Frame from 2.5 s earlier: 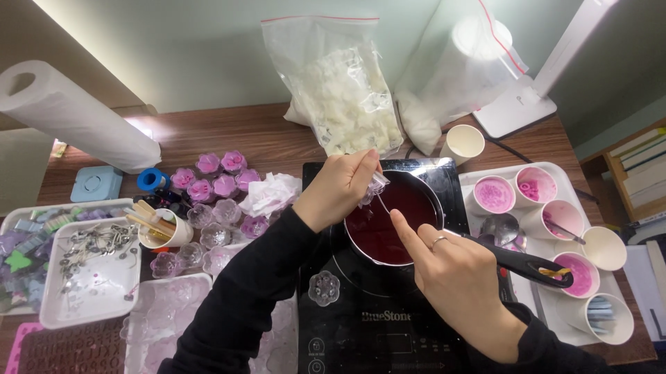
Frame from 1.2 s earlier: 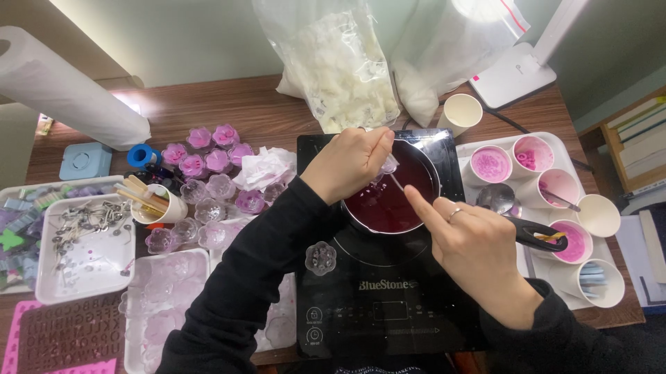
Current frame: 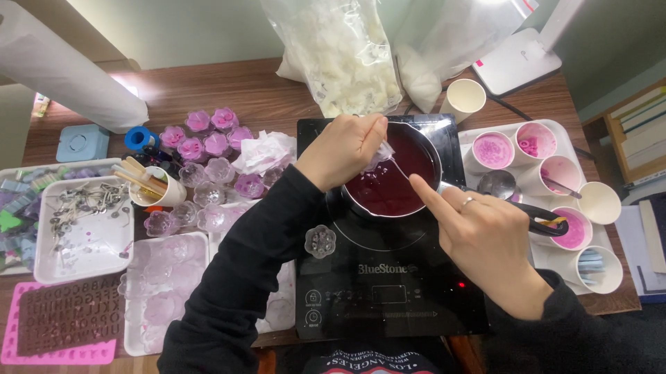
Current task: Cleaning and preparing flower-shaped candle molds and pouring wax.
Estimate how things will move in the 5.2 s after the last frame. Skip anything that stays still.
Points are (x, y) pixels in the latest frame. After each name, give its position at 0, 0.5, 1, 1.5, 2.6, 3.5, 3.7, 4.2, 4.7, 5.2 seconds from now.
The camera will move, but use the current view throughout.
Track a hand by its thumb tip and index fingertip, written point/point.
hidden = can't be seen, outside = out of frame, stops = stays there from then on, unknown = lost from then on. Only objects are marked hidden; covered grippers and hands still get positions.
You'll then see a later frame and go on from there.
clear flower mold with pink wax residue: (379, 156) (384, 161) (370, 142) (357, 150) (355, 163) (355, 169) (356, 171) (349, 152) (337, 154) (344, 190)
small metal spoon: (400, 169) (395, 181) (418, 183) (412, 201) (387, 192) (374, 184) (377, 184) (398, 184) (421, 201) (426, 198)
crumpled white tissue: hidden hidden (457, 232) hidden hidden (419, 216) (426, 206) (460, 245) (452, 255) (464, 247)
left hand: (384, 120)/(381, 139) (390, 126)/(384, 145) (368, 107)/(368, 121) (348, 115)/(359, 137) (347, 132)/(358, 145) (347, 129)/(356, 157) (347, 130)/(356, 156) (334, 115)/(352, 137) (326, 139)/(321, 141) (354, 214)/(345, 163)
right hand: (442, 205)/(412, 176) (439, 206)/(408, 178) (444, 216)/(428, 194) (429, 229)/(432, 222) (418, 214)/(406, 195) (407, 209)/(383, 184) (402, 197)/(386, 183) (426, 201)/(410, 193) (438, 226)/(435, 215) (441, 222)/(442, 212)

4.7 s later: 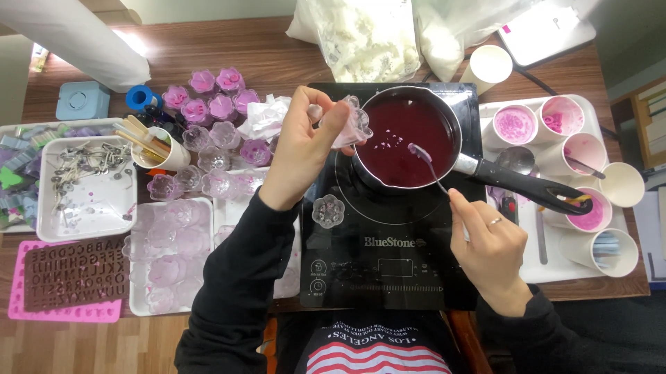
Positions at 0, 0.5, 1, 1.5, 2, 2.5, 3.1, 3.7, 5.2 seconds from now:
clear flower mold with pink wax residue: (352, 123) (359, 161) (386, 217) (458, 234) (500, 254) (526, 263) (527, 261) (405, 259) (319, 248)
small metal spoon: (435, 177) (442, 174) (460, 167) (501, 229) (543, 250) (525, 233) (517, 209) stops
crumpled white tissue: (465, 233) (481, 224) (502, 240) (539, 302) (571, 315) (543, 268) (560, 271) (461, 274) (355, 227)
left hand: (341, 106)/(334, 109) (369, 187)/(360, 132) (399, 249)/(377, 193) (476, 262)/(454, 210) (520, 277)/(502, 234) (539, 281)/(535, 241) (541, 278)/(535, 241) (419, 276)/(402, 233) (325, 263)/(302, 223)
right hand: (452, 203)/(450, 192) (457, 199)/(459, 188) (485, 207)/(482, 192) (531, 272)/(528, 266) (563, 288)/(559, 280) (531, 249)/(530, 241) (551, 252)/(547, 240) (436, 255)/(431, 236) (331, 227)/(333, 187)

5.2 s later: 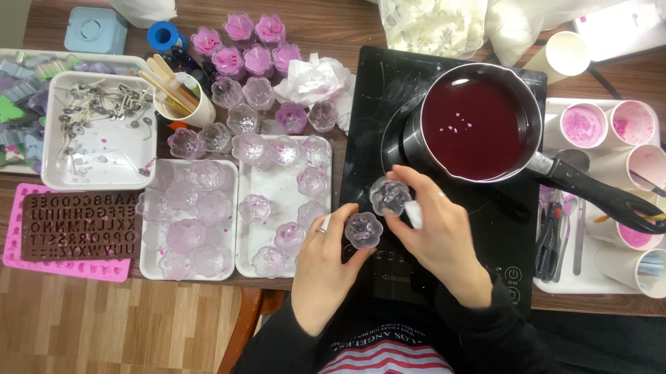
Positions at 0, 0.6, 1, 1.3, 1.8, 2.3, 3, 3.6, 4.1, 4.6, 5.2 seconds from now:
clear flower mold with pink wax residue: (363, 231) hidden hidden hidden hidden hidden (361, 206) stops
clear flower mold: (389, 196) (403, 218) (406, 223) (407, 225) (403, 221) (403, 205) (386, 161) (371, 152) (371, 158) (360, 172) (360, 172)
crumpled white tissue: (413, 215) (440, 240) (440, 247) (439, 247) (441, 261) (545, 161) (438, 193) (389, 182) (387, 182) (393, 206) (365, 228)
left hand: (371, 249)/(354, 204) (403, 234)/(390, 185) (406, 225)/(402, 189) (401, 226)/(407, 192) (388, 221)/(400, 188) (398, 209)/(395, 175) (398, 180)/(373, 133) (376, 172)/(358, 128) (377, 177)/(356, 136) (344, 194)/(312, 140) (327, 237)/(293, 197)
right hand: (383, 212)/(395, 168) (393, 235)/(417, 197) (393, 234)/(404, 205) (392, 236)/(406, 212) (394, 257)/(407, 221) (514, 136)/(517, 137) (401, 182)/(404, 143) (367, 167)/(390, 135) (369, 169)/(388, 146) (361, 195)/(377, 161) (360, 231)/(377, 214)

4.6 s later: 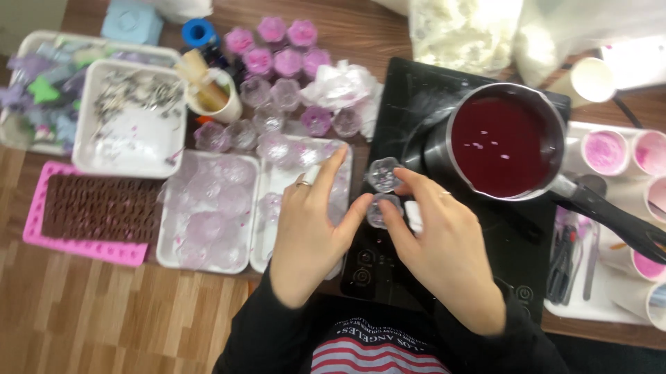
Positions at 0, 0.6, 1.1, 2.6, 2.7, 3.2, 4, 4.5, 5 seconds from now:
crumpled white tissue: (414, 216) (385, 235) (426, 227) (437, 257) (427, 260) (439, 261) (438, 252) (432, 262) (427, 256)
frosted pinkish flower mold: hidden (332, 223) (329, 219) (394, 256) (395, 245) (420, 261) (406, 240) (410, 241) (402, 238)
left hand: (368, 200)/(342, 146) (341, 242)/(313, 200) (341, 235)/(316, 200) (361, 243)/(400, 217) (362, 233)/(396, 215) (398, 253)/(416, 232) (378, 228)/(413, 215) (391, 248)/(409, 217) (384, 244)/(400, 213)
right hand: (384, 203)/(402, 171) (380, 237)/(398, 222) (418, 229)/(446, 217) (452, 253)/(454, 219) (446, 259)/(445, 229) (461, 237)/(446, 228) (485, 235)/(461, 224) (423, 265)/(428, 230) (427, 245)/(429, 228)

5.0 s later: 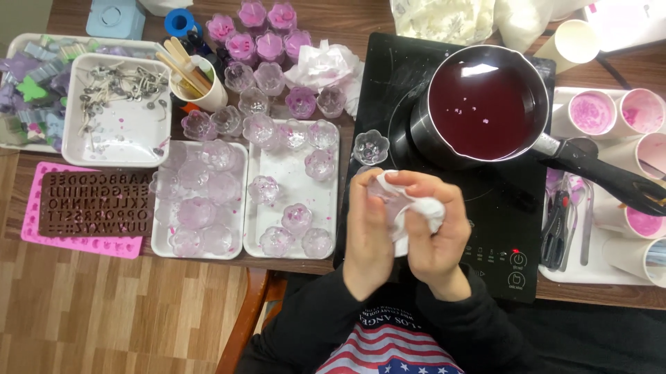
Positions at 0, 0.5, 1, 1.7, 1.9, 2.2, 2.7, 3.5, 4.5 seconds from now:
crumpled white tissue: (414, 213) (414, 219) (425, 218) (417, 223) (427, 223) (424, 225) (446, 217) (416, 233) (431, 234)
frosted pinkish flower mold: (391, 201) (395, 203) (397, 203) (395, 204) (382, 196) (391, 199) (405, 222) (406, 210) (400, 217)
left hand: (370, 201)/(387, 175) (368, 200)/(394, 180) (363, 191)/(396, 178) (365, 197)/(390, 176) (381, 195)/(392, 178) (357, 182)/(405, 180) (387, 200)/(416, 198) (381, 188)/(427, 191) (380, 214)/(410, 196)
right hand: (414, 202)/(415, 186) (392, 226)/(414, 197) (444, 202)/(446, 178) (414, 224)/(424, 181) (432, 223)/(443, 180) (444, 204)/(451, 180) (471, 191)/(469, 180) (435, 223)/(440, 200) (445, 219)/(457, 189)

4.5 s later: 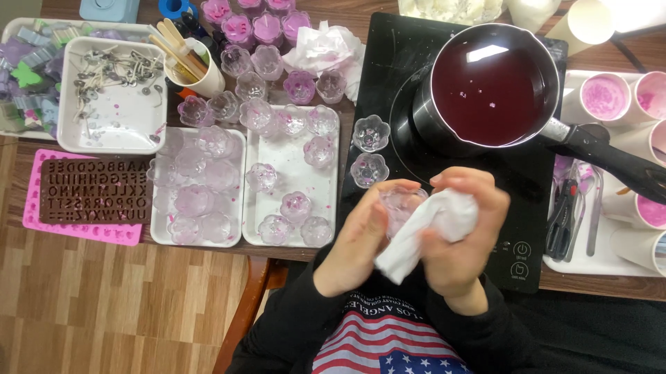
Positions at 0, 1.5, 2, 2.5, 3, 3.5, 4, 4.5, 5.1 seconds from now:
crumpled white tissue: (433, 226) (392, 218) (381, 218) (521, 166) (390, 223) (450, 176) (526, 116) (509, 148) hidden
frosted pinkish flower mold: (402, 209) (342, 202) (343, 201) (348, 204) (332, 198) (336, 202) (344, 206) (343, 203) (338, 203)
left hand: (380, 206)/(412, 186) (356, 219)/(337, 183) (356, 218)/(336, 182) (361, 222)/(342, 185) (349, 214)/(325, 180) (352, 219)/(329, 184) (359, 223)/(340, 187) (358, 221)/(337, 185) (352, 220)/(333, 183)
right hand: (448, 211)/(462, 179) (368, 220)/(367, 198) (371, 214)/(374, 210) (484, 144)/(492, 140) (375, 224)/(375, 210) (373, 222)/(380, 222) (494, 101)/(506, 100) (470, 134)/(481, 128) (378, 221)/(382, 213)

